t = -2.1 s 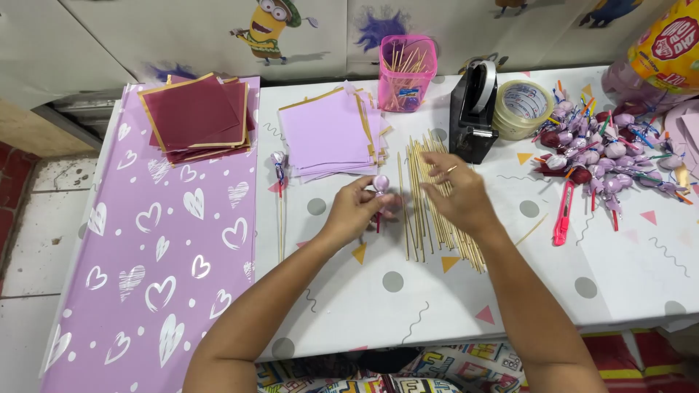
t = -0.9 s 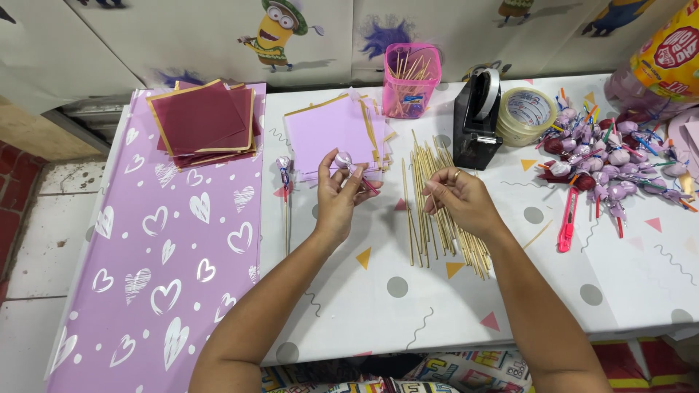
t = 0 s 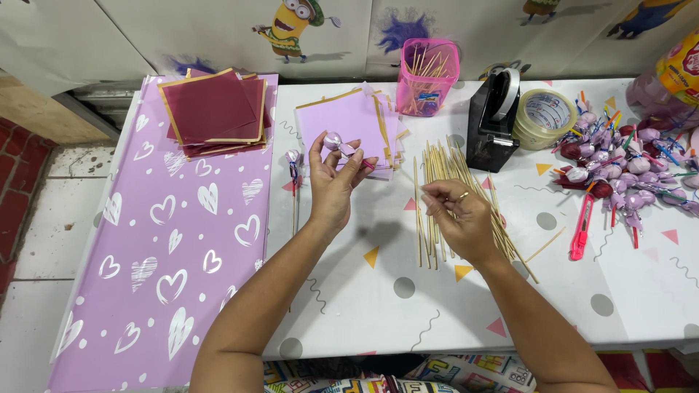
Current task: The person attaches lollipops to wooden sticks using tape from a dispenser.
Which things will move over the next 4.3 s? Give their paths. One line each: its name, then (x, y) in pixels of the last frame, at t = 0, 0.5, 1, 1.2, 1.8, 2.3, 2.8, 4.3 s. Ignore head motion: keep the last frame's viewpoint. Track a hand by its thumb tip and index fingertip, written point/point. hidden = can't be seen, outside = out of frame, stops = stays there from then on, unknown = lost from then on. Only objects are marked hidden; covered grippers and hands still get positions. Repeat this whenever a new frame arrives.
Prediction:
purple-wrapped lollipop with dark pink stem: (339, 145) (333, 146) (331, 144) (329, 142) (331, 146) (336, 150) (339, 151) (351, 153)
wooden skewer: (448, 222) (441, 194) (438, 207) (447, 206) (474, 204) hidden hidden hidden
left hand: (357, 153)/(325, 134) (352, 151)/(319, 136) (352, 148)/(318, 134) (350, 148)/(314, 133) (355, 153)/(316, 135) (359, 159)/(322, 140) (363, 161)/(324, 140) (375, 164)/(339, 142)
right hand: (428, 197)/(426, 188) (440, 188)/(431, 193) (421, 195)/(413, 191) (430, 192)/(426, 188) (461, 190)/(473, 187) (473, 182)/(476, 184) (459, 188)/(467, 190) (429, 193)/(426, 197)

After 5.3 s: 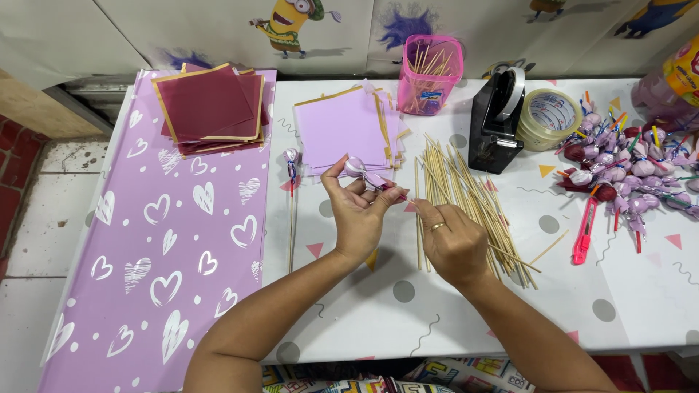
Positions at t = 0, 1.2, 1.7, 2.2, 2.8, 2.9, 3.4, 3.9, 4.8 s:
purple-wrapped lollipop with dark pink stem: (362, 171) (378, 169) (360, 167) (367, 175) (352, 144) (351, 143) (358, 143) (362, 150) (381, 161)
wooden skewer: (472, 235) (463, 238) (469, 232) (458, 246) (429, 223) (429, 219) (423, 235) (436, 236) (421, 276)
piece of clear tape: hidden hidden hidden hidden hidden hidden (506, 138) (503, 168) (405, 216)
left hand: (397, 189)/(348, 159) (408, 197)/(366, 153) (400, 183)/(397, 182) (408, 196)/(404, 196) (384, 167)/(387, 165) (383, 165)/(387, 163) (382, 170)/(374, 151) (388, 171)/(382, 160) (397, 192)/(395, 175)
right hand: (419, 207)/(421, 205) (423, 210)/(415, 220) (418, 203)/(422, 201) (422, 210)/(415, 224) (509, 139)/(518, 132) (518, 135)/(526, 136) (516, 128)/(517, 130) (511, 166)/(513, 164) (410, 223)/(420, 223)

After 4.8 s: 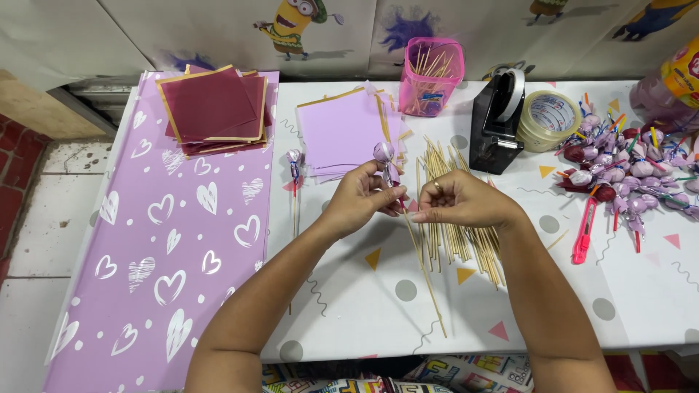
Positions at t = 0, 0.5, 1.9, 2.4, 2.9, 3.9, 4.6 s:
purple-wrapped lollipop with dark pink stem: (386, 159) (391, 165) (394, 168) (359, 151) (348, 137) (361, 121) (352, 128)
wooden skewer: (425, 273) (420, 277) (425, 282) (446, 240) (455, 198) stops
piece of clear tape: (410, 214) (408, 212) (412, 221) (402, 196) (399, 166) stops
left hand: (401, 190)/(400, 174) (408, 198)/(401, 181) (407, 231)/(409, 192) (399, 192)/(384, 164) (399, 190)/(374, 152) (399, 178)/(398, 160) (396, 177)/(395, 162)
right hand: (415, 221)/(424, 221) (412, 219)/(426, 217) (410, 222)/(419, 218) (413, 210)/(418, 182) (415, 177)/(417, 162) (418, 167)/(416, 157) (413, 166)/(412, 165)

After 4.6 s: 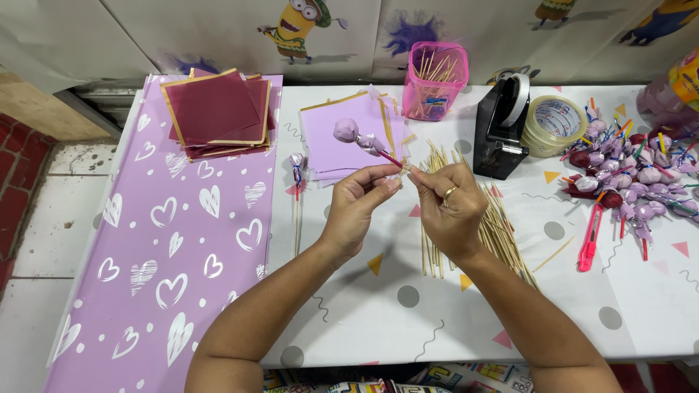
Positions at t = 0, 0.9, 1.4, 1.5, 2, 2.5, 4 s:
purple-wrapped lollipop with dark pink stem: (355, 134) (351, 138) (341, 158) (342, 160) (353, 169) (366, 185) (345, 168)
wooden skewer: (459, 200) (460, 195) (457, 184) (457, 185) (456, 194) (450, 205) (458, 194)
piece of clear tape: (403, 168) (403, 166) (396, 171) (399, 171) (401, 177) (400, 193) (396, 177)
left hand: (400, 183)/(398, 168) (407, 188)/(397, 173) (383, 161)/(380, 160) (387, 161)/(383, 161) (395, 174)/(390, 173) (398, 191)/(395, 193) (390, 173)/(385, 176)
right hand: (416, 173)/(416, 172) (418, 171)/(410, 163) (402, 178)/(403, 161) (399, 180)/(401, 169) (412, 176)/(410, 175) (408, 191)/(406, 190) (400, 179)/(401, 179)

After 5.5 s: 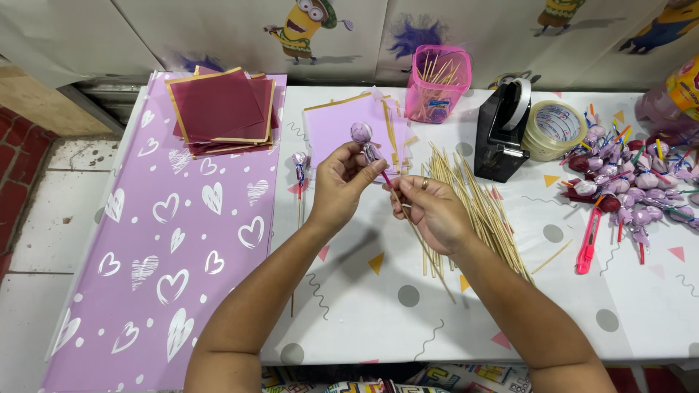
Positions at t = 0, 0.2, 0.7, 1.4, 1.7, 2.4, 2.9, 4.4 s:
purple-wrapped lollipop with dark pink stem: (365, 140) (369, 145) (310, 154) (310, 163) stops
wooden skewer: (424, 245) (422, 241) (326, 260) (304, 251) stops
bunch of purple and red lollipops: (608, 195) (608, 195) (608, 195) (608, 195) (608, 195) (608, 195) (608, 195) (594, 208)
pink utility knife: (589, 242) (589, 242) (589, 242) (589, 242) (589, 242) (589, 242) (589, 242) (598, 264)
left hand: (379, 163)/(373, 148) (385, 168)/(376, 152) (313, 179)/(299, 138) (343, 171)/(328, 143) (402, 223)/(403, 194) (410, 222)/(406, 199) (410, 221)/(407, 199) (573, 199)/(587, 190)
right hand: (403, 182)/(391, 185) (393, 186)/(391, 192) (421, 172)/(411, 177) (486, 207)/(490, 198) (468, 213)/(474, 203) (609, 161)/(633, 164) (607, 162)/(621, 169) (605, 199)/(605, 198)

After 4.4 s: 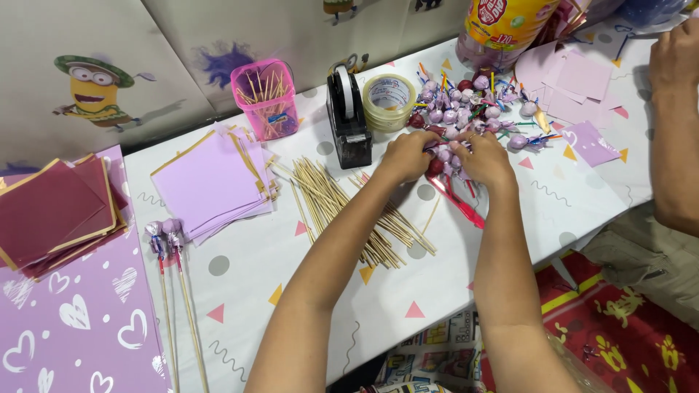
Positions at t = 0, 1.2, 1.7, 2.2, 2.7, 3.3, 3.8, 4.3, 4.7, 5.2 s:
bunch of purple and red lollipops: (443, 156) (406, 185) (393, 189) stops
pink utility knife: (461, 205) hidden (446, 206) stops
purple-wrapped lollipop with red stem: hidden hidden (422, 168) (262, 185) (275, 189) (269, 188) (260, 183) (261, 180) (253, 180) (262, 184)
wooden skewer: hidden hidden hidden hidden hidden (356, 205) (361, 214) (361, 214) (361, 221) (364, 228)
left hand: (431, 153)/(439, 140) (387, 189)/(391, 174) (350, 198)/(348, 177) (268, 183)/(253, 168) (278, 187)/(267, 175) (272, 183)/(262, 175) (271, 178)/(247, 174) (292, 187)/(247, 170) (286, 187)/(236, 170) (294, 192)/(243, 174)
right hand: (454, 143)/(457, 141) (415, 213)/(409, 181) (423, 175)/(418, 164) (335, 202)/(328, 192) (359, 196)/(365, 192) (330, 192)/(332, 195) (319, 204)/(318, 203) (318, 200)/(319, 198) (320, 205)/(319, 200) (322, 203)/(321, 213)

